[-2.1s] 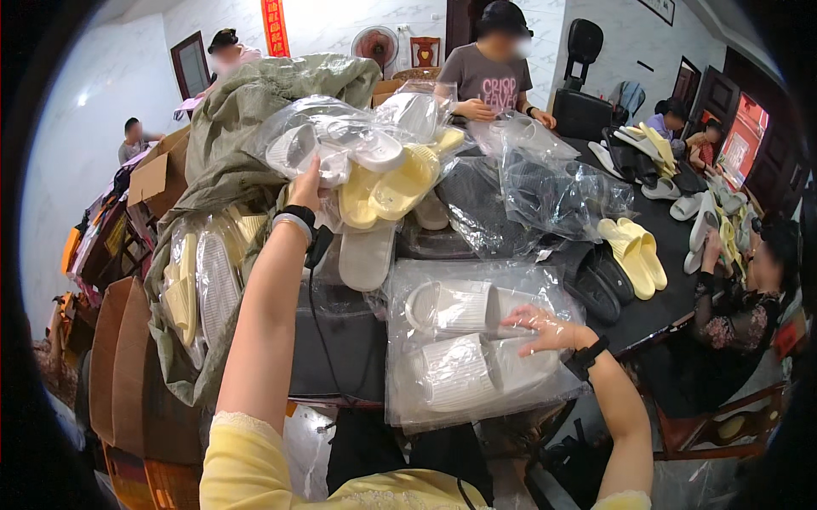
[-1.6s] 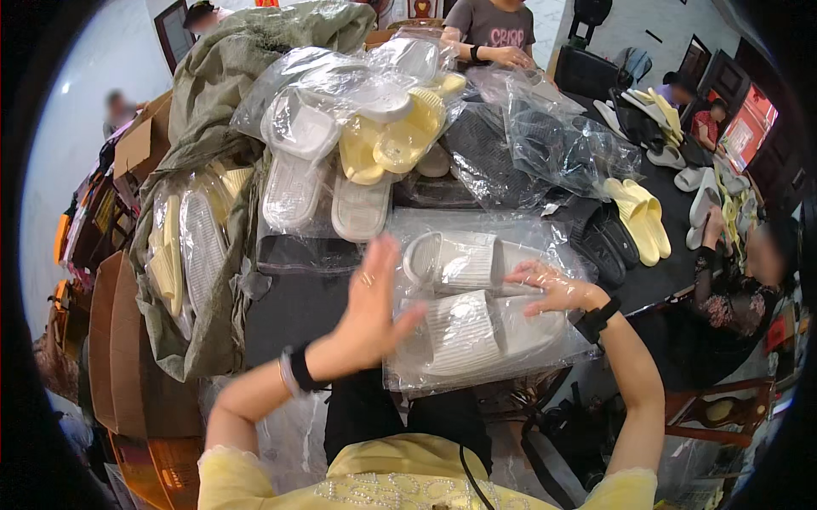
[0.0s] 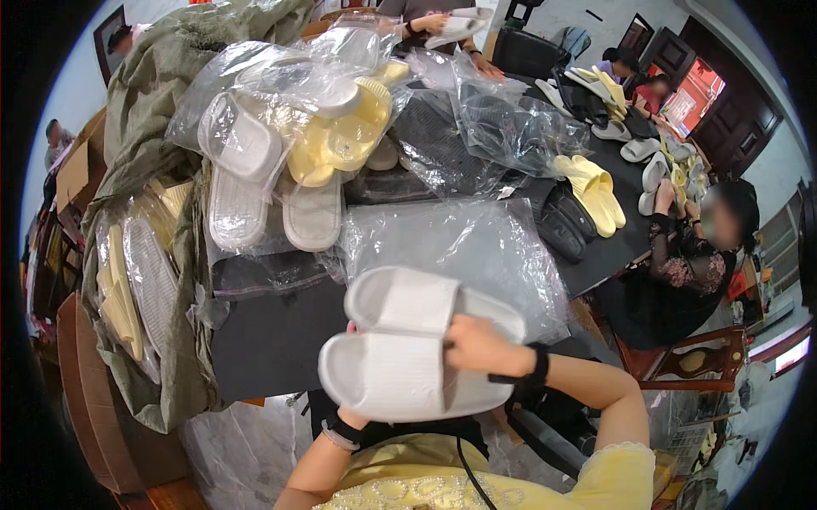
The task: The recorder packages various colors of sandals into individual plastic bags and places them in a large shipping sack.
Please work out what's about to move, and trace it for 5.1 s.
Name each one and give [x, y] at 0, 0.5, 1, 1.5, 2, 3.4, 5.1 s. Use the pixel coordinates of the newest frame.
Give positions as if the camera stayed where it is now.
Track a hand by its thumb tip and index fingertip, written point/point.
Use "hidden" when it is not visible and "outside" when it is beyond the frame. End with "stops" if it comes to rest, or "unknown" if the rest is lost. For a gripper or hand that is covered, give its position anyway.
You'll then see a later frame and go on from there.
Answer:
pair of white ribbed sandals: [421, 347] [428, 318] [440, 295] [579, 192] [593, 200] stops
pair of black sandals: [513, 133] [513, 133] [513, 133] [513, 133] [515, 125] [449, 289] [461, 285]
clear plastic bag: [516, 135] [516, 135] [516, 135] [516, 135] [517, 128] [452, 289] [458, 280]
left hand: [405, 358]/[394, 322] [403, 360]/[388, 327] [417, 347]/[392, 312] [409, 350]/[384, 314] [417, 347]/[392, 310] [353, 292]/[347, 271] [400, 330]/[380, 299]
right hand: [450, 348]/[437, 332] [462, 312]/[453, 301] [471, 282]/[472, 270] [592, 196]/[590, 184] [500, 157]/[503, 150] [553, 228]/[560, 220] [562, 217]/[548, 240]

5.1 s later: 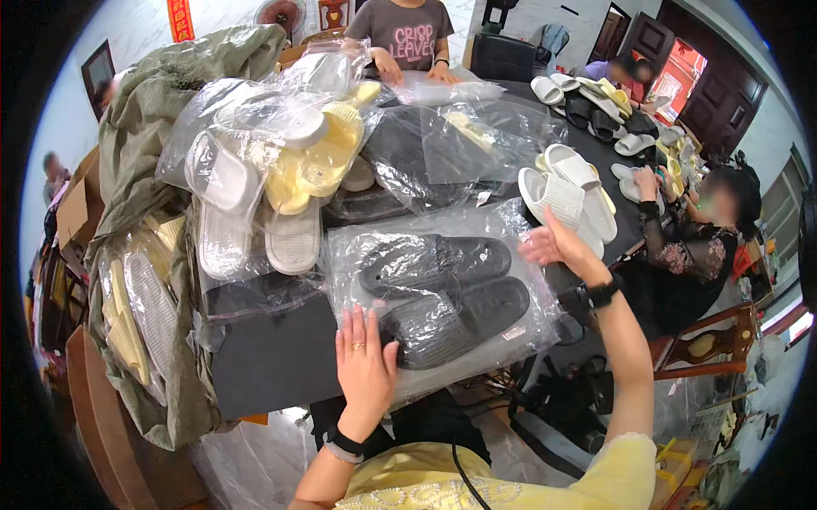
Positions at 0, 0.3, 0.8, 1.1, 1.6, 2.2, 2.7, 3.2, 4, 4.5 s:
pair of black sandals: [444, 296] [442, 295] [442, 295] [442, 295] [442, 295] [442, 295] [442, 295] [440, 291] [490, 291] [496, 268]
clear plastic bag: [440, 291] [443, 293] [443, 293] [443, 293] [443, 293] [443, 293] [442, 293] [437, 291] [393, 307] [425, 288]
empty clear plastic bag: [485, 143] [480, 143] [443, 116] [335, 263] [357, 316] [365, 443] [385, 405] [418, 405] [414, 427] [414, 427]
left hand: [389, 344]/[367, 314] [402, 348]/[373, 315] [404, 347]/[379, 315] [344, 347]/[355, 322] [309, 344]/[309, 328] [320, 424]/[338, 417] [337, 412]/[350, 421] [370, 398]/[380, 394] [369, 409]/[377, 399] [373, 407]/[374, 403]
right hand: [545, 219]/[534, 243] [492, 183]/[487, 177] [473, 161]/[467, 131] [463, 366]/[433, 365] [423, 423]/[382, 443] [548, 261]/[535, 273] [531, 284]/[511, 275] [462, 291]/[457, 280] [526, 291]/[520, 284] [498, 259]/[495, 247]

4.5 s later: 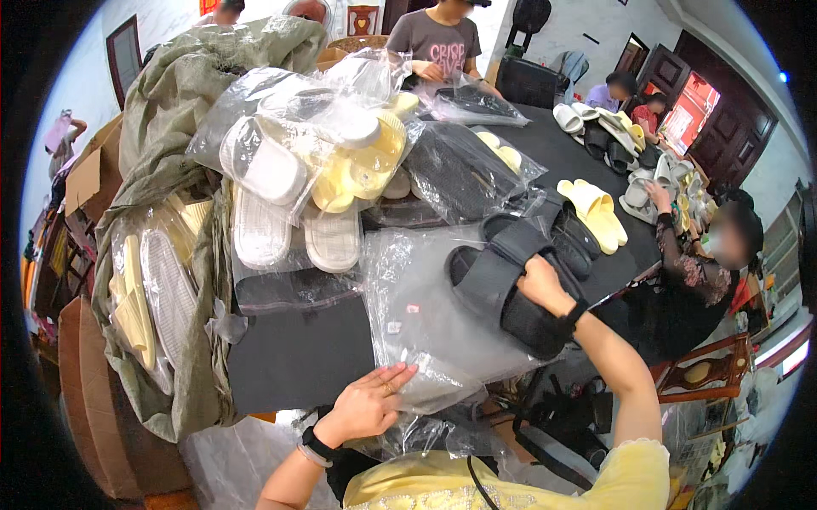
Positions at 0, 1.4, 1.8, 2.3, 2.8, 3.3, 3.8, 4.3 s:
pair of black sandals: [517, 283] [594, 230] stops
empty clear plastic bag: [428, 431] [470, 369] [510, 287] [466, 298] [451, 290] [449, 282] [466, 287] [459, 301]
left hand: [394, 411]/[395, 407] [397, 394]/[396, 365] [419, 388]/[414, 366] [403, 353]/[383, 327] [396, 354]/[392, 333] [402, 356]/[387, 321] [403, 357]/[341, 317] [380, 348]/[348, 318]
right hand: [518, 275]/[515, 264] [479, 307]/[478, 305] [573, 236]/[570, 235] [444, 221]/[432, 227] [526, 234]/[542, 215] [508, 268]/[511, 267] [526, 224]/[523, 229] [499, 229]/[488, 231]

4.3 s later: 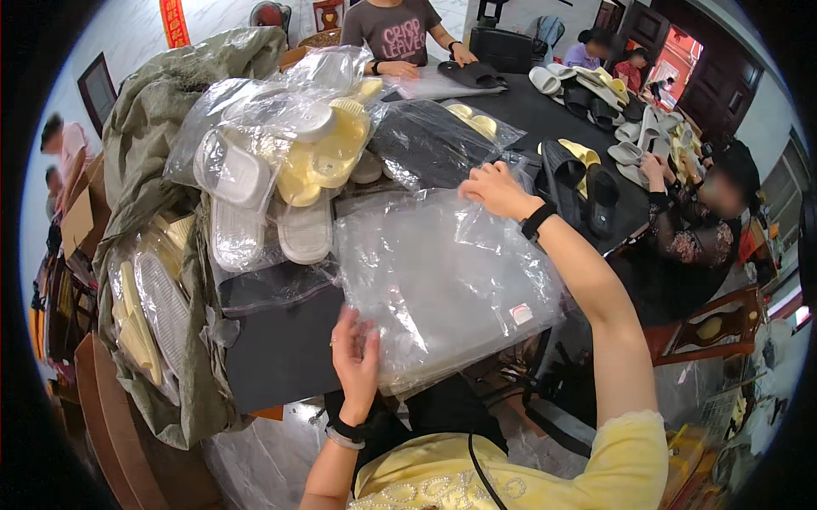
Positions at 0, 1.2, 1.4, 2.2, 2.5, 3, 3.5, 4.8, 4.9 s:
pair of white ribbed sandals: [258, 147] [258, 147] [258, 147] [287, 128] [307, 133] [423, 260] [429, 275] [445, 288] [444, 286]
clear plastic bag: [251, 140] [251, 140] [251, 140] [275, 130] [291, 134] [429, 259] [436, 274] [448, 275] [447, 276]
left hand: [365, 334]/[331, 307] [411, 349]/[382, 328] [369, 304]/[336, 265] [230, 77]/[228, 80] outside/[281, 4] [504, 308]/[514, 265] [334, 330]/[322, 330] [411, 353]/[369, 319] unknown
right hand: [478, 199]/[467, 202] [471, 272]/[446, 279] [470, 273]/[444, 278] [455, 277]/[430, 279] [453, 275]/[430, 277] [474, 273]/[449, 261] [490, 252]/[453, 263] [467, 284]/[455, 271] [465, 288]/[454, 276]

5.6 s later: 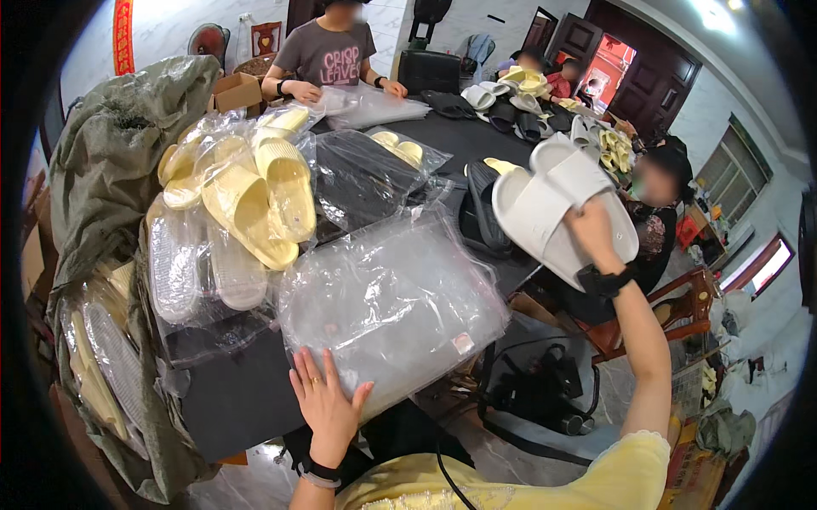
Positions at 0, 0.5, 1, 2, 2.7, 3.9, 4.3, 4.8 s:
pair of white ribbed sandals: [564, 210] [379, 359] [437, 293] [438, 292] [383, 285] [481, 172] [478, 181] [478, 181]
left hand: [366, 386]/[320, 354] [371, 391]/[349, 359] [347, 373]/[324, 341] [332, 348]/[304, 313] [342, 371]/[308, 345] [341, 369]/[296, 341] [324, 367]/[287, 342] [309, 334]/[291, 321]
right hand: [560, 214]/[560, 206] [392, 360]/[377, 349] [442, 288]/[445, 269] [444, 285]/[447, 268] [394, 283]/[401, 278] [465, 198]/[476, 183] [458, 268]/[470, 247] [473, 258]/[477, 239]

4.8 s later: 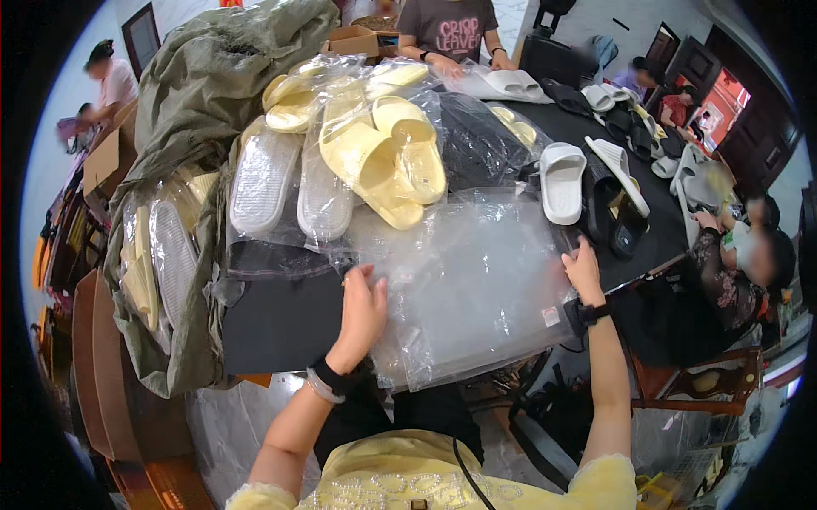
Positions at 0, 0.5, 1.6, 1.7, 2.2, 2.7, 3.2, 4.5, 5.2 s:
bagged pair of white sandals: [291, 185] [291, 185] [259, 145] [263, 146] [283, 149] stops
empty clear plastic bag: [281, 258] [281, 258] hidden hidden [291, 203] [395, 308] [426, 307] [442, 292] [463, 286]
left hand: [380, 282]/[366, 265] [353, 203]/[362, 210] [321, 144]/[310, 141] [324, 138]/[311, 140] [329, 188]/[334, 178] [377, 259]/[375, 249] [417, 269]/[405, 283] [394, 296]/[372, 294] [378, 300]/[364, 300]
right hand: [562, 256]/[570, 239] [449, 315]/[442, 284] [428, 317]/[416, 283] [427, 317]/[415, 284] [442, 309]/[429, 280] [452, 304]/[452, 296] [521, 291]/[522, 286] [436, 301]/[429, 268] [569, 258]/[547, 219]

